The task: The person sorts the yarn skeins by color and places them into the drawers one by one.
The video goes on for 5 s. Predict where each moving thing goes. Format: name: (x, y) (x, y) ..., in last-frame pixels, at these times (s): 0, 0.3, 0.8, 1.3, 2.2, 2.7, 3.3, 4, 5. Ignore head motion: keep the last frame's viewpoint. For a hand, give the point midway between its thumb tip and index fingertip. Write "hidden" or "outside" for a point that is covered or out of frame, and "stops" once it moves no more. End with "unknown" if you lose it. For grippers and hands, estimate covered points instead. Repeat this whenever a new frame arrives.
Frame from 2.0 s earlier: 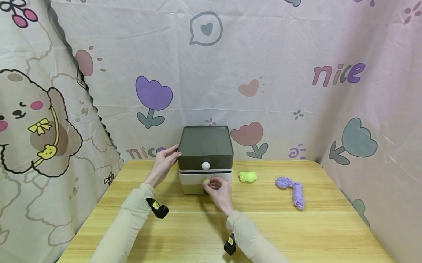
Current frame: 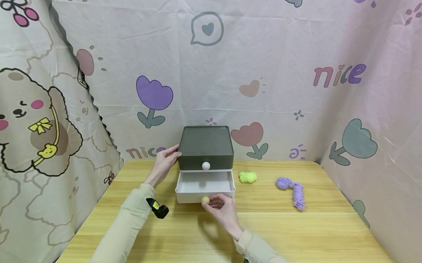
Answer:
long purple yarn skein: (298, 197) (298, 197) (298, 197) (298, 197) (298, 197) (298, 197) (298, 195) (300, 194) (288, 185)
right hand: (200, 205) (200, 207) (200, 207) (209, 207) (278, 193) (296, 195) (297, 200) (301, 200) (286, 189)

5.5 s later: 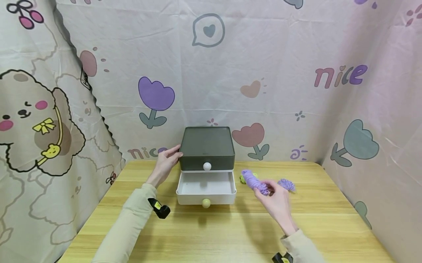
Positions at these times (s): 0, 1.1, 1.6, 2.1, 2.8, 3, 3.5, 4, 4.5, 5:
long purple yarn skein: (255, 183) (207, 184) (200, 183) (195, 187) stops
right hand: (254, 189) (205, 189) (199, 188) (197, 186) (203, 185) (206, 186) (213, 187) (240, 182) (262, 181) (277, 181)

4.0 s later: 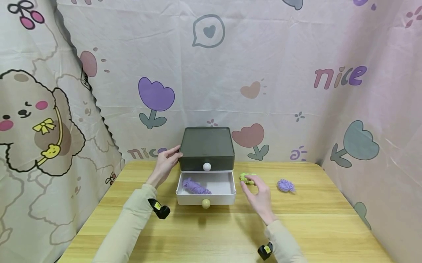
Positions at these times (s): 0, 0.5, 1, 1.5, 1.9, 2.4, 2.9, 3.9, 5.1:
small round purple yarn skein: (286, 186) (286, 186) (286, 186) (285, 185) (284, 185) (284, 184) (284, 184) (285, 184) (276, 175)
right hand: (240, 182) (262, 181) (277, 182) (282, 183) (282, 182) (282, 184) (283, 185) (283, 185) (271, 176)

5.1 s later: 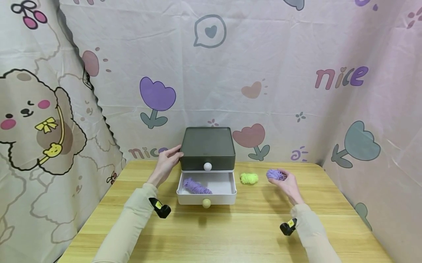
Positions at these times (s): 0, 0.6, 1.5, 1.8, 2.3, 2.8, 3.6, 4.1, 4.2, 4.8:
small round purple yarn skein: (276, 175) (260, 173) (233, 177) (229, 178) (223, 186) stops
right hand: (271, 176) (255, 173) (226, 178) (222, 178) (223, 177) (224, 178) (225, 182) (221, 193) (219, 196) (208, 206)

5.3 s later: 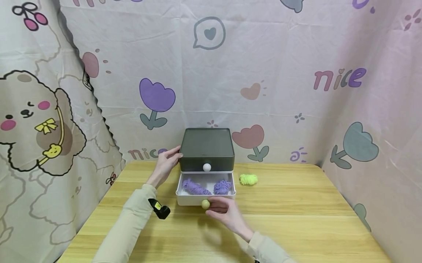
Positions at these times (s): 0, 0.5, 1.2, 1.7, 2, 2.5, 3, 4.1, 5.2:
white drawer with yellow knob: (206, 192) (206, 192) (206, 191) (206, 190) (207, 189) (206, 187) (207, 183) (207, 179) (207, 178)
right hand: (202, 208) (202, 208) (201, 207) (201, 205) (202, 202) (201, 198) (202, 192) (202, 184) (203, 189)

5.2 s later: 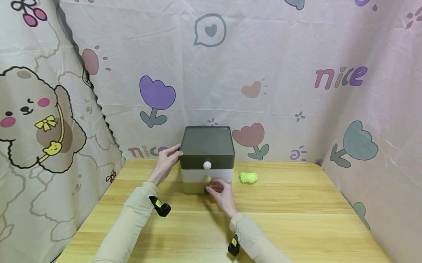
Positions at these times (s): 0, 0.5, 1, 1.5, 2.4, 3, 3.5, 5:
olive-yellow drawer with dark knob: (207, 188) (207, 188) (208, 188) (208, 188) (207, 189) (207, 192) (207, 194) (207, 201)
right hand: (204, 187) (204, 195) (203, 195) (203, 195) (202, 194) (202, 198) (202, 204) (202, 215)

